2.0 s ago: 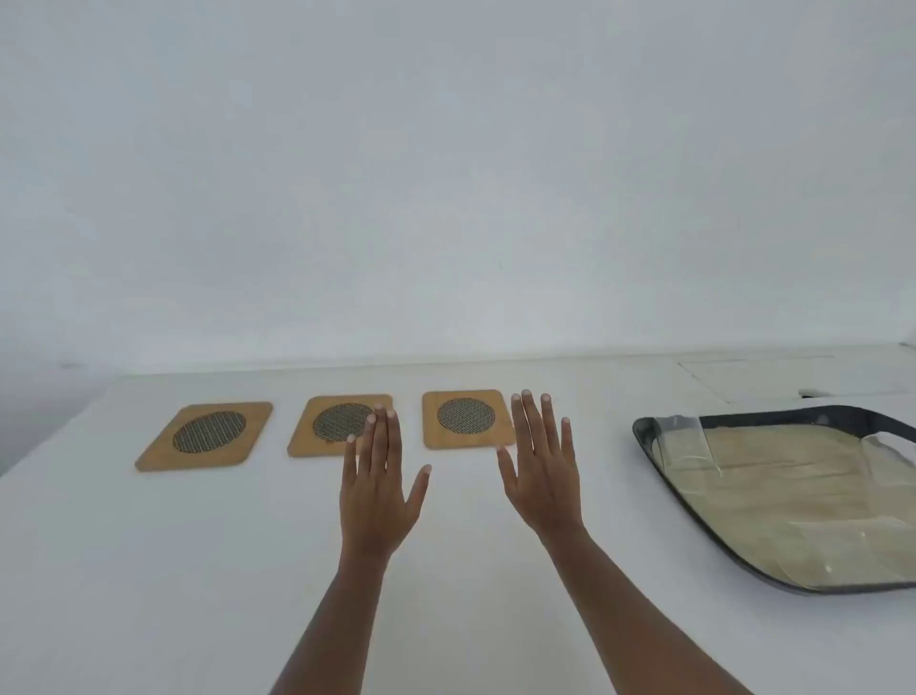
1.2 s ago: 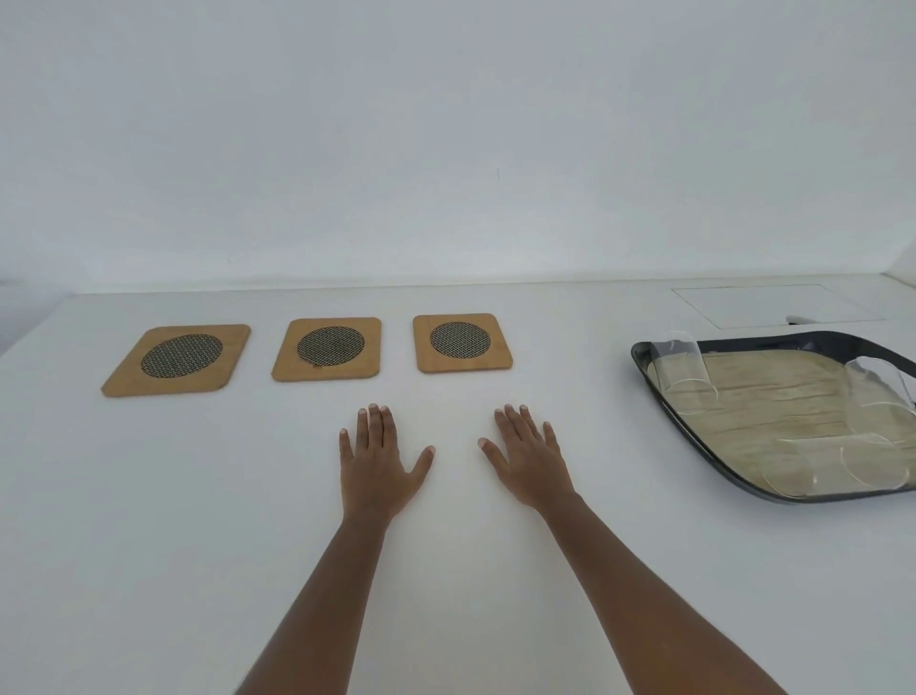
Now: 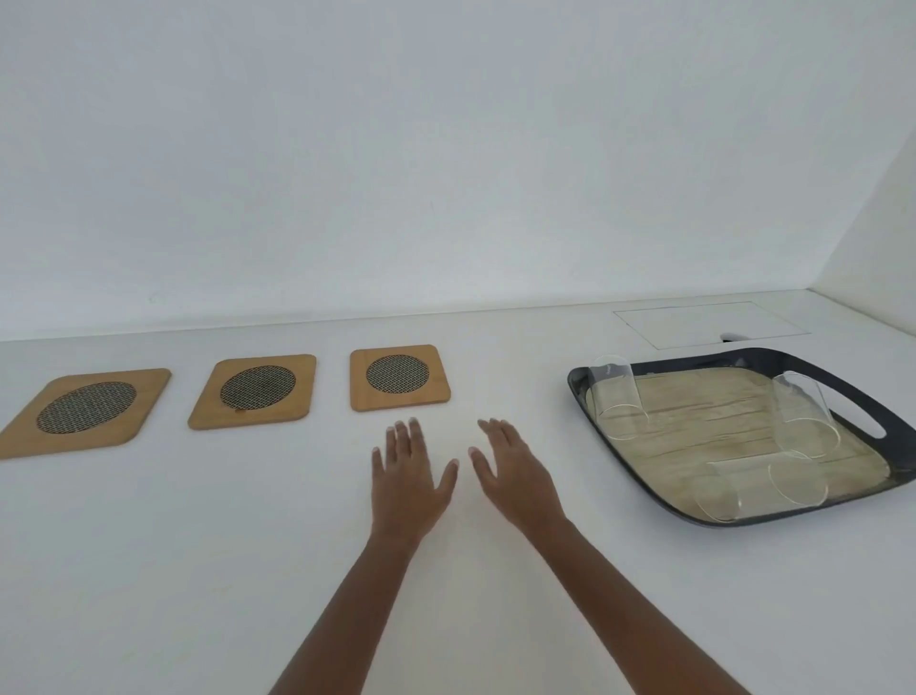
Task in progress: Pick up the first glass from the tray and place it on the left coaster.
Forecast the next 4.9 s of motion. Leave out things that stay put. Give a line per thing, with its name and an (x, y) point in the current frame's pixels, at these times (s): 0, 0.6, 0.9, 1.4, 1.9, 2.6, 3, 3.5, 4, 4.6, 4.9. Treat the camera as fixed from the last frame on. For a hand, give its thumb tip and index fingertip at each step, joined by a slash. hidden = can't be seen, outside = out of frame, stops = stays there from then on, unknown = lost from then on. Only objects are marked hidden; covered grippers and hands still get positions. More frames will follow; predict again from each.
clear drinking glass: (618, 397) (618, 397) (616, 400) (617, 395) (542, 381) (373, 405) (295, 407) (175, 390) (107, 372) (87, 372) (84, 373)
left hand: (453, 455)/(407, 412) (530, 461)/(495, 423) (525, 460)/(496, 424) (523, 461)/(496, 426) (498, 379)/(500, 393) (382, 374)/(366, 360) (235, 365)/(263, 366) (63, 474)/(19, 450) (53, 459)/(17, 427) (76, 458)/(21, 430) (74, 456)/(21, 429)
right hand: (472, 447)/(479, 415) (614, 382)/(635, 372) (596, 388)/(635, 383) (602, 379)/(629, 380) (537, 368)/(536, 375) (351, 414)/(371, 390) (260, 428)/(293, 388) (149, 410)/(160, 365) (78, 395)/(96, 348) (51, 395)/(73, 350) (47, 396)/(74, 350)

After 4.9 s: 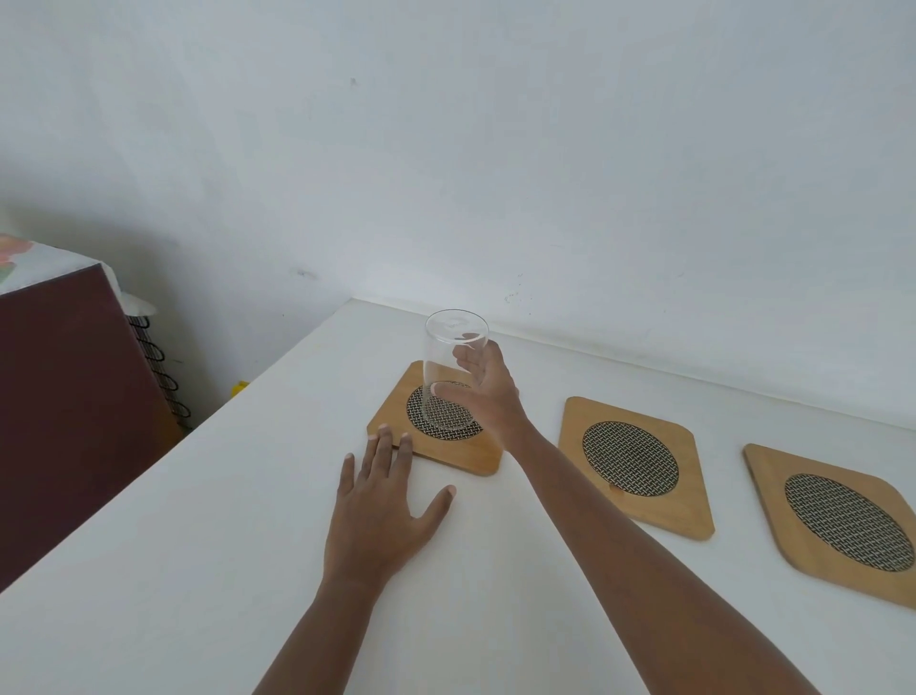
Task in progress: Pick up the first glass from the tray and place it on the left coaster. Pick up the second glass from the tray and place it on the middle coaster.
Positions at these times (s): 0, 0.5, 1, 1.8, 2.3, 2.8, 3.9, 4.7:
left hand: (447, 477)/(404, 420) (446, 478)/(403, 421) (472, 518)/(441, 465) outside outside unknown
right hand: (432, 391)/(458, 345) (470, 431)/(513, 376) (619, 596)/(625, 528) outside outside unknown

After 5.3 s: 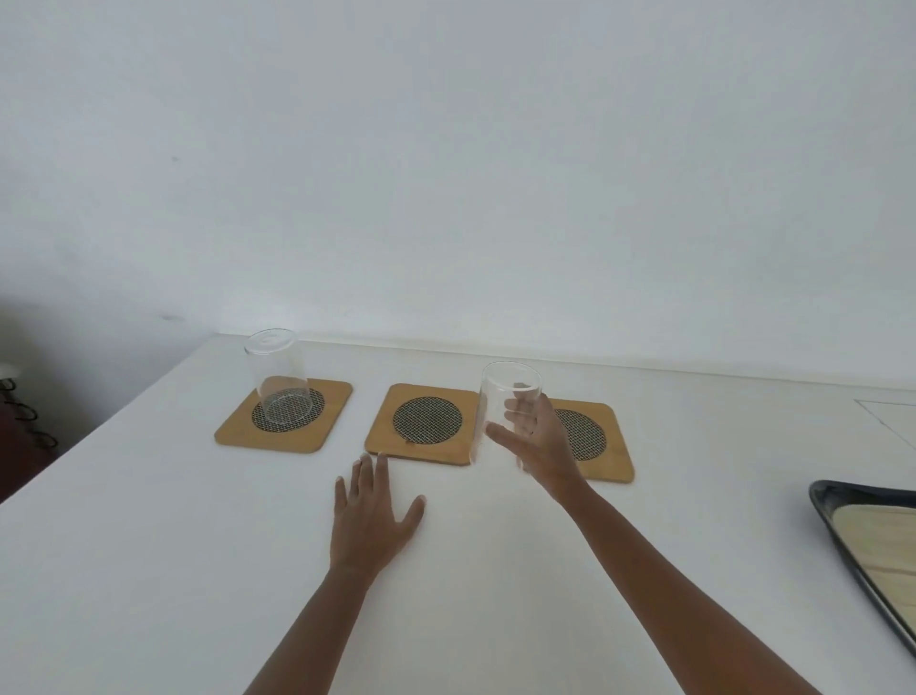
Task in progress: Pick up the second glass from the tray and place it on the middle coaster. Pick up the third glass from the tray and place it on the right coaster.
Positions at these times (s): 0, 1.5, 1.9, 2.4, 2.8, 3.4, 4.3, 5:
clear drinking glass: (504, 423) (429, 388) stops
left hand: (420, 490)/(376, 446) (413, 450)/(375, 413) (408, 452)/(374, 416) (418, 489)/(391, 441) (483, 531)/(463, 482) (719, 568)/(672, 497) outside outside
right hand: (483, 429)/(507, 395) (404, 393)/(439, 367) (413, 415)/(461, 371) (485, 487)/(495, 445) (527, 532)/(531, 492) (742, 570)/(738, 522) outside outside

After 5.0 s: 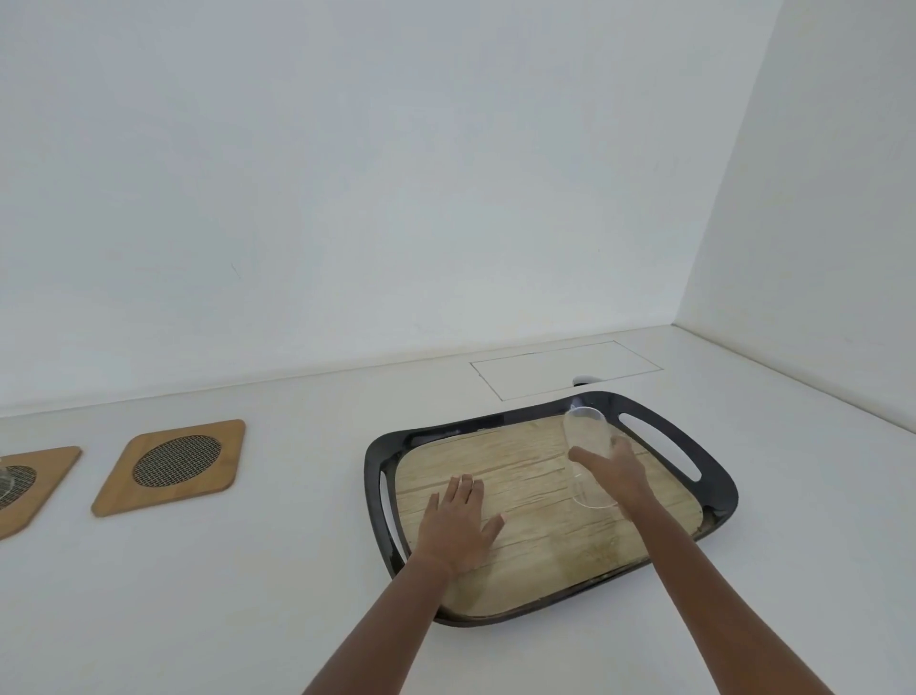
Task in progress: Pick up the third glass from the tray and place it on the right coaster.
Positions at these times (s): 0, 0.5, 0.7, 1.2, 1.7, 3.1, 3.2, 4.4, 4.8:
clear drinking glass: (590, 457) (423, 434) (355, 444) (234, 475) (171, 488) (142, 422) (143, 422) (152, 425) (152, 425)
left hand: (499, 511)/(478, 473) (411, 412)/(443, 432) (361, 408)/(387, 427) (285, 440)/(269, 450) (185, 436)/(198, 446) (149, 501)/(127, 465) (148, 501)/(127, 466) (102, 537)/(81, 506) (58, 595)/(42, 548)
right hand: (570, 453)/(599, 442) (428, 436)/(436, 418) (374, 451)/(382, 420) (237, 492)/(305, 429) (160, 493)/(245, 443) (138, 449)/(163, 404) (139, 448)/(166, 403) (176, 537)/(195, 498) (137, 579)/(163, 539)

